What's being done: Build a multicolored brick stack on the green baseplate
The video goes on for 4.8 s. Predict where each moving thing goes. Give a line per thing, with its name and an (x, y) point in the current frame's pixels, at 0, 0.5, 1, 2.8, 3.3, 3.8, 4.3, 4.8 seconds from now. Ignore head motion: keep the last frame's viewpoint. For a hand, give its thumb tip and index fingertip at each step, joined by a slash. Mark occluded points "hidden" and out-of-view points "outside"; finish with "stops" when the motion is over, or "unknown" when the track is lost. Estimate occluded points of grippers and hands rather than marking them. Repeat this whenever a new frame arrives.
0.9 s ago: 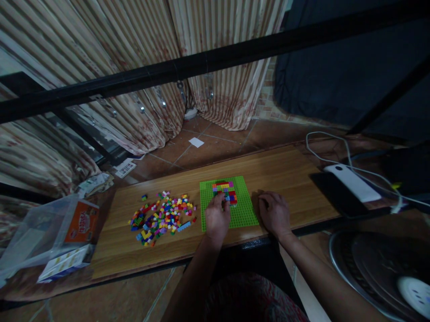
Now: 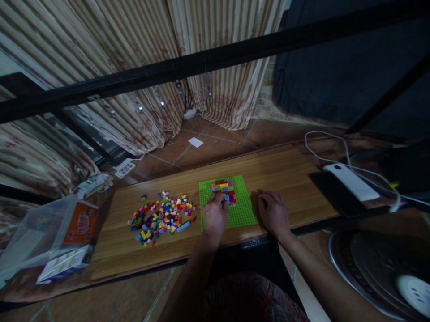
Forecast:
left hand: (226, 202)/(227, 198) (225, 202)/(228, 198) (225, 201)/(228, 199) (148, 255)/(149, 245) (140, 248)/(140, 239) (137, 241)/(140, 232) (138, 224)/(135, 222) (139, 229)/(142, 227)

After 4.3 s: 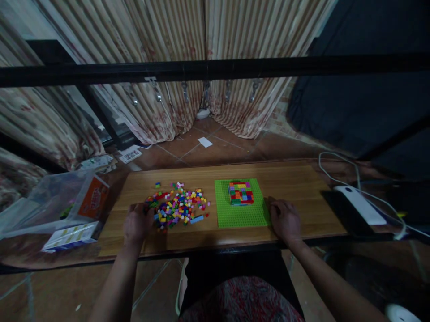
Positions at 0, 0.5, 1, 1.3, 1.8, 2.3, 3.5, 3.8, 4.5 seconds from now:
small green brick: hidden hidden hidden (153, 204) (232, 201) (238, 198) (240, 196) hidden hidden
left hand: (151, 209)/(147, 206) (151, 213)/(154, 212) (155, 210)/(158, 208) (158, 206)/(158, 205) (234, 207)/(236, 205) (238, 202)/(242, 203) (239, 201)/(244, 198) (239, 205)/(243, 198) (240, 204)/(243, 198)

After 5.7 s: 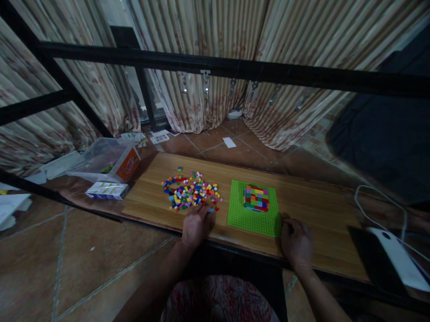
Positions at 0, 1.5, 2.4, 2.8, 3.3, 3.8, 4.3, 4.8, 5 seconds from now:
left hand: (209, 214)/(211, 212) (179, 206)/(180, 201) (171, 198)/(171, 196) (199, 197)/(198, 191) (248, 201)/(251, 193) (247, 200)/(248, 191) (250, 195)/(247, 195) stops

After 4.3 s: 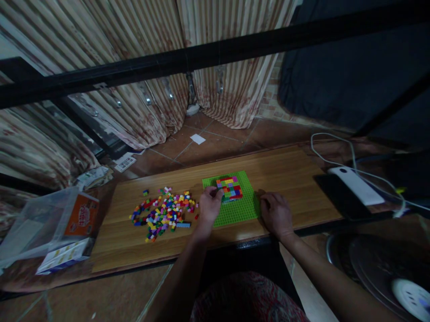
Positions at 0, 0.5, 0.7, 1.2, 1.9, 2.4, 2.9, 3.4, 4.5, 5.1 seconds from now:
long light blue brick: (183, 225) (183, 225) (183, 225) (183, 225) (187, 228) (196, 223) (228, 214) (237, 211) (197, 239) (176, 235)
left hand: (221, 190)/(220, 190) (221, 191)/(220, 191) (221, 191)/(220, 191) (206, 229)/(208, 230) (185, 236)/(190, 231) (195, 227)/(198, 226) (229, 216)/(230, 219) (238, 209)/(238, 216) (192, 244)/(196, 242) (169, 242)/(170, 235)
right hand: (264, 200)/(260, 200) (263, 202)/(260, 200) (263, 202)/(260, 200) (263, 204)/(261, 201) (263, 204)/(262, 203) (263, 203)/(261, 201) (263, 203)/(259, 199) (244, 214)/(237, 212) (211, 235)/(208, 237) (193, 230)/(191, 232)

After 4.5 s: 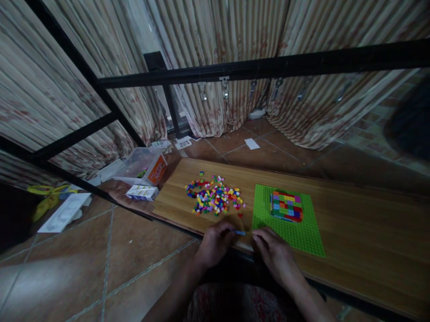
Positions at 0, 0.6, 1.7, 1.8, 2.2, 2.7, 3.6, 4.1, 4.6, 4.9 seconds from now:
long light blue brick: (239, 233) (218, 218) stops
small red brick: (241, 215) hidden hidden hidden hidden (301, 223) (232, 207) stops
tiny white brick: hidden hidden hidden hidden hidden hidden hidden (239, 197) (305, 222) (304, 217)
left hand: (234, 234)/(238, 234) (212, 221)/(214, 216) (211, 223)/(211, 223) (210, 223)/(211, 222) (211, 222)/(210, 221) (211, 221)/(209, 219) (211, 222)/(211, 222) (210, 221)/(211, 220) stops
right hand: (256, 237)/(250, 237) (238, 223)/(234, 224) (241, 215)/(238, 217) (240, 216)/(238, 219) (265, 225)/(260, 224) (304, 226)/(299, 226) (241, 198)/(238, 196) (243, 199)/(239, 200) (307, 223)/(304, 223) (308, 219)/(303, 218)

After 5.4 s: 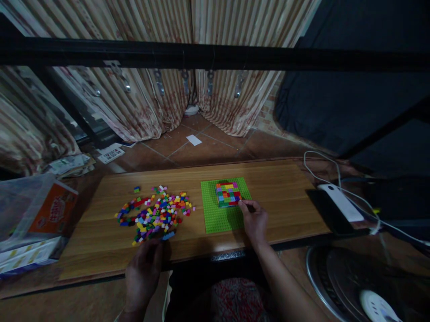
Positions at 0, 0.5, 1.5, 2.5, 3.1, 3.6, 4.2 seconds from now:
tiny cream brick: hidden hidden hidden hidden (171, 214) (193, 235) (242, 209)
left hand: (160, 246)/(159, 245) (160, 247)/(158, 244) (160, 248)/(158, 245) (100, 227)/(103, 225) (102, 228)/(107, 226) (102, 227)/(104, 225) (103, 226)/(103, 227)
right hand: (241, 202)/(241, 203) (240, 200)/(242, 200) (243, 201)/(245, 200) (216, 230)/(213, 227) (173, 214)/(171, 214) (193, 237)/(195, 238) (245, 212)/(243, 208)

